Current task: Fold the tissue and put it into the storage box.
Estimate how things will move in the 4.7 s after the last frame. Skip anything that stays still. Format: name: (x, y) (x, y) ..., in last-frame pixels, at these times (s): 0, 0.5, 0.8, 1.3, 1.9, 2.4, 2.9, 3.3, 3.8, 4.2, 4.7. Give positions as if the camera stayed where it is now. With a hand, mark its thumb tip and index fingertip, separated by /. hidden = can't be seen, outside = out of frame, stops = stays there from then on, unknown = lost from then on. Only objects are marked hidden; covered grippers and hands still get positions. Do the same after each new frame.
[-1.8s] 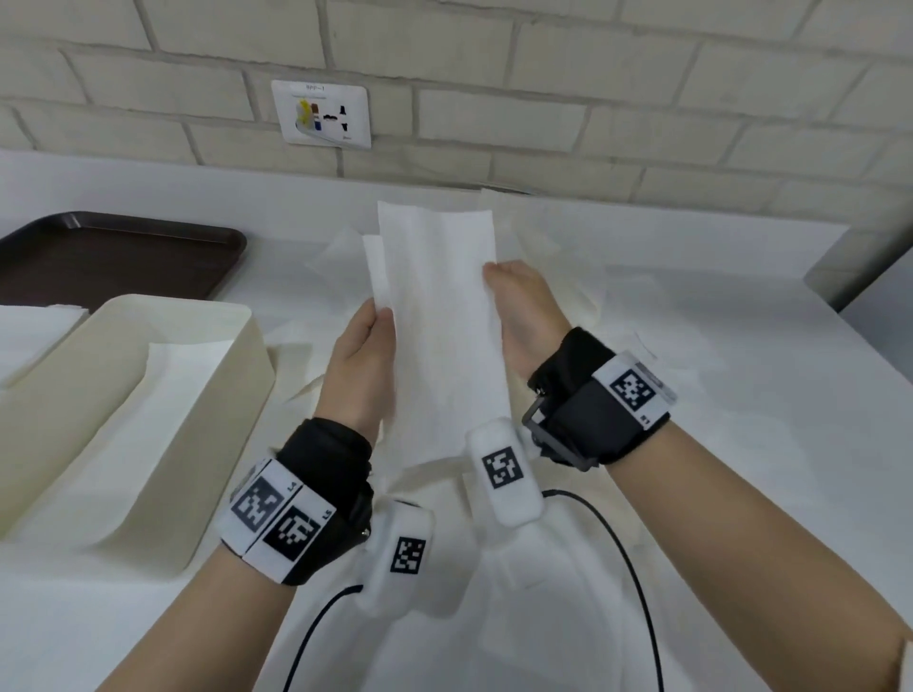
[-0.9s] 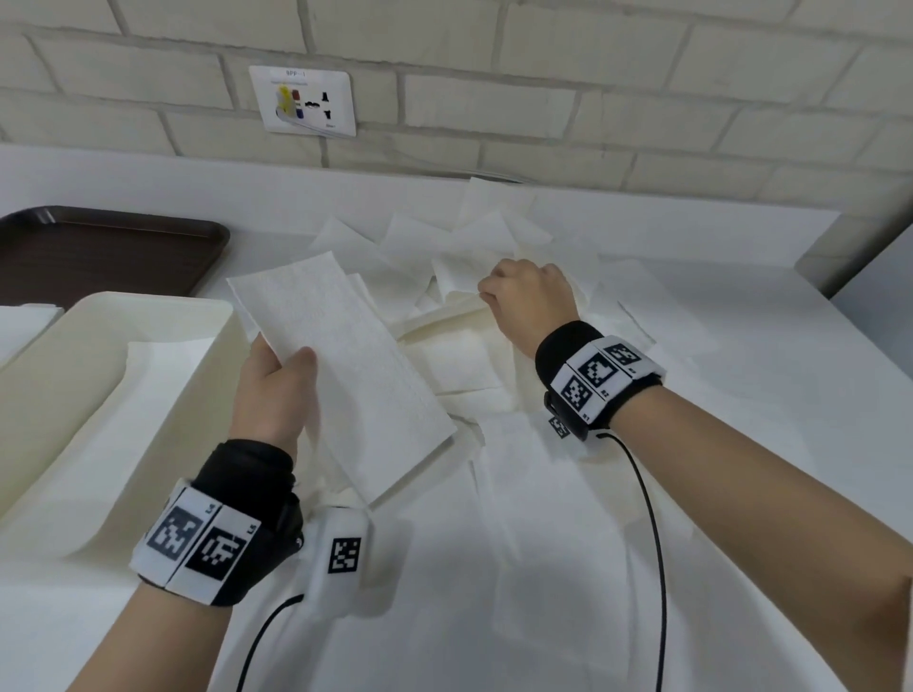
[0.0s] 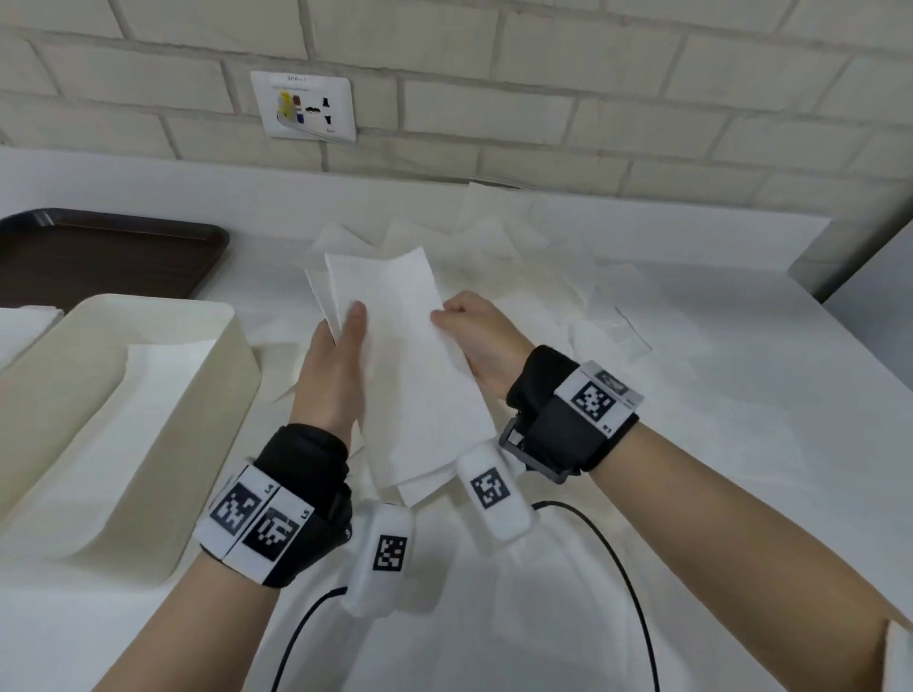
white tissue stack: (407, 368) (357, 370) (339, 369) (396, 371) (413, 374) (400, 317) (403, 310) (393, 281) (322, 266) (317, 291) (336, 293)
left hand: (365, 305)/(370, 307) (331, 366)/(317, 329) (310, 369)/(304, 332) (354, 366)/(361, 318) (358, 348)/(369, 324) (384, 318)/(348, 288) (386, 307)/(344, 258) (375, 287)/(362, 248) (327, 320)/(281, 264) (324, 334)/(271, 281) (316, 327)/(292, 279)
right hand: (432, 316)/(446, 320) (482, 309)/(466, 287) (460, 257)/(460, 260) (470, 238)/(461, 238) (446, 350)/(456, 358) (427, 316)/(432, 290) (424, 293)/(433, 272) (413, 271)/(430, 243) (355, 304)/(367, 291) (356, 321)/(368, 301) (371, 326)/(371, 290)

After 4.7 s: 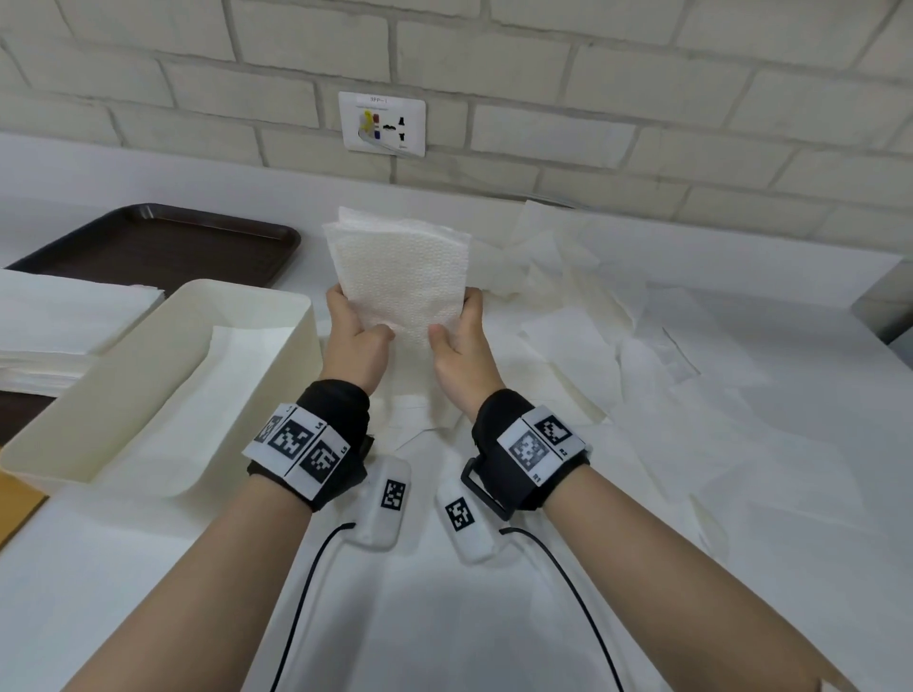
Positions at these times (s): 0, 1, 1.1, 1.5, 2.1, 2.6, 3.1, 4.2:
white tissue stack: (404, 293) (409, 359) (416, 360) (417, 321) (416, 346) (400, 335) (347, 346) (209, 396)
left hand: (383, 322)/(366, 277) (365, 336)/(347, 325) (369, 325)/(329, 317) (387, 319)/(373, 296) (383, 349)/(367, 322) (377, 369)/(356, 334) (332, 357)/(311, 319) (152, 465)/(188, 401)
right hand: (433, 326)/(436, 292) (454, 331)/(426, 314) (458, 341)/(428, 318) (445, 320)/(444, 298) (426, 369)/(439, 330) (432, 359)/(437, 342) (379, 328)/(374, 311) (263, 344)/(259, 349)

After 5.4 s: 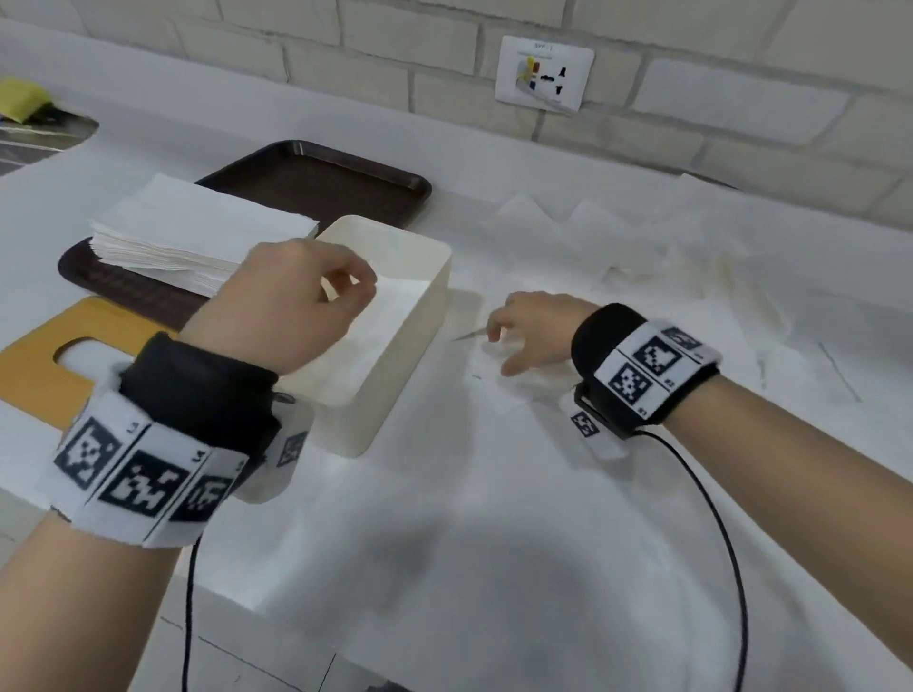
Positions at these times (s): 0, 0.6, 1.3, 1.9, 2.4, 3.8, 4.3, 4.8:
white tissue stack: (496, 357) (509, 357) (575, 328) (649, 284) (642, 301) (594, 322) (553, 323) (500, 331)
left hand: (373, 276)/(383, 281) (519, 366)/(496, 305) (550, 260)/(552, 263) (581, 218)/(594, 224) (612, 240)/(640, 269) (562, 232)/(596, 264) (551, 279)/(546, 252) (480, 299)/(486, 268)
right hand: (500, 371)/(493, 341) (531, 348)/(522, 353) (619, 272)/(646, 234) (714, 234)/(704, 228) (704, 261)/(692, 273) (655, 270)/(673, 292) (608, 270)/(618, 278) (559, 333)/(565, 355)

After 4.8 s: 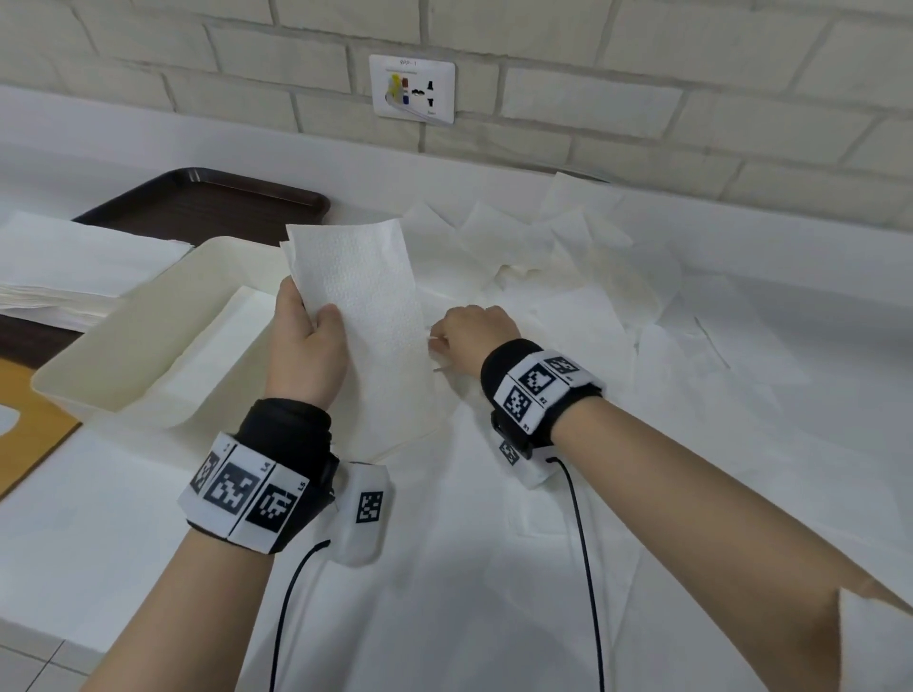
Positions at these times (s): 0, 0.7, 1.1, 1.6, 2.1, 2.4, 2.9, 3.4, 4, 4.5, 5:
white tissue stack: (365, 335) (376, 315) (462, 307) (411, 324) (398, 338) (405, 339) (400, 341) (385, 329) (456, 309) (465, 324) (430, 295)
left hand: (327, 306)/(334, 276) (334, 282)/(344, 255) (404, 274)/(421, 246) (378, 300)/(370, 264) (368, 318)/(357, 278) (375, 319)/(374, 286) (367, 322)/(367, 288) (348, 311)/(345, 274) (413, 257)/(430, 246) (431, 256)/(454, 245) (404, 247)/(407, 212)
right hand: (436, 332)/(447, 353) (532, 152)/(515, 154) (506, 237)/(512, 236) (493, 373)/(503, 321) (506, 367)/(503, 343) (488, 387)/(498, 369) (486, 358)/(489, 363) (553, 201)/(557, 220) (480, 229)/(479, 235) (468, 197)/(467, 209) (448, 244)/(493, 208)

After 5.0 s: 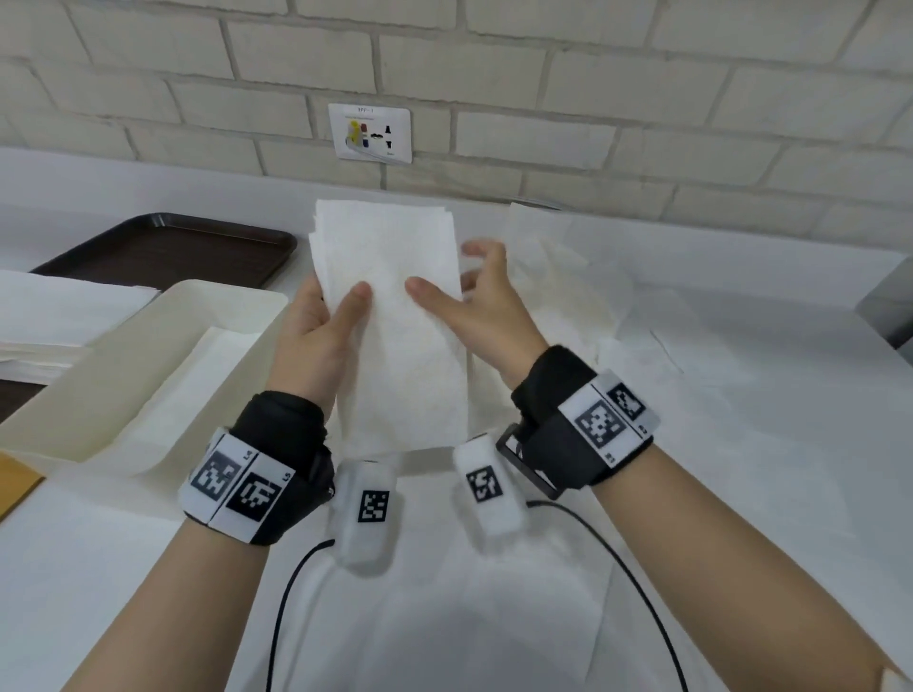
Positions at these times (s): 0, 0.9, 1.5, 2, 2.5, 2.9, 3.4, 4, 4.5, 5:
white tissue stack: (395, 325) (346, 290) (363, 315) (346, 310) (362, 344) (362, 360) (383, 361) (305, 353) (146, 342) (154, 369)
left hand: (367, 282)/(368, 250) (376, 324)/(319, 270) (358, 338)/(347, 302) (346, 334)/(324, 301) (330, 321)/(286, 251) (360, 382)/(375, 370) (357, 348)/(325, 342) (302, 362)/(305, 339) (174, 384)/(172, 317) (140, 419)/(157, 370)
right hand: (408, 278)/(449, 241) (387, 315)/(397, 301) (397, 340)/(402, 315) (389, 331)/(392, 306) (426, 314)/(395, 285) (427, 372)/(406, 358) (426, 350)/(419, 312) (363, 300)/(375, 263) (280, 245)/(254, 235) (247, 304)/(217, 300)

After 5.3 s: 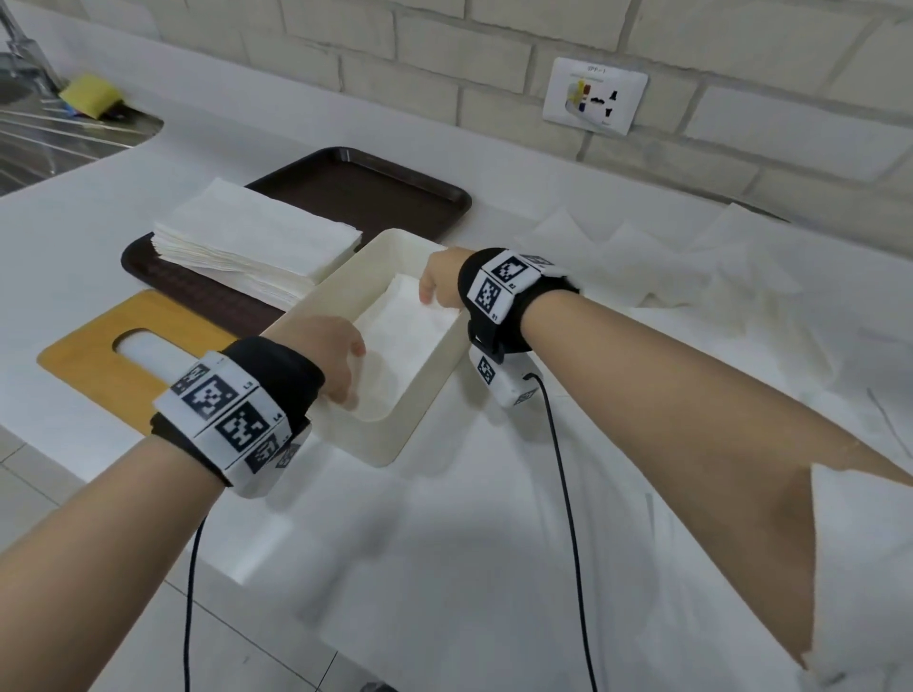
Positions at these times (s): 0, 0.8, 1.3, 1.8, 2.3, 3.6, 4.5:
white tissue stack: (395, 340) (415, 349) stops
white tissue stack: hidden (508, 341) (521, 368) (576, 330) (605, 335) (548, 365) (528, 422)
left hand: (344, 398)/(359, 347) (408, 290)/(420, 297) (532, 374)/(530, 377) (563, 335)/(532, 288) (577, 297)/(600, 299) (525, 345)/(505, 318) (512, 380)/(489, 331)
right hand: (442, 288)/(430, 294) (523, 362)/(514, 311) (540, 345)/(526, 354) (600, 310)/(630, 319) (657, 262)/(648, 284) (565, 301)/(551, 288) (558, 375)/(555, 361)

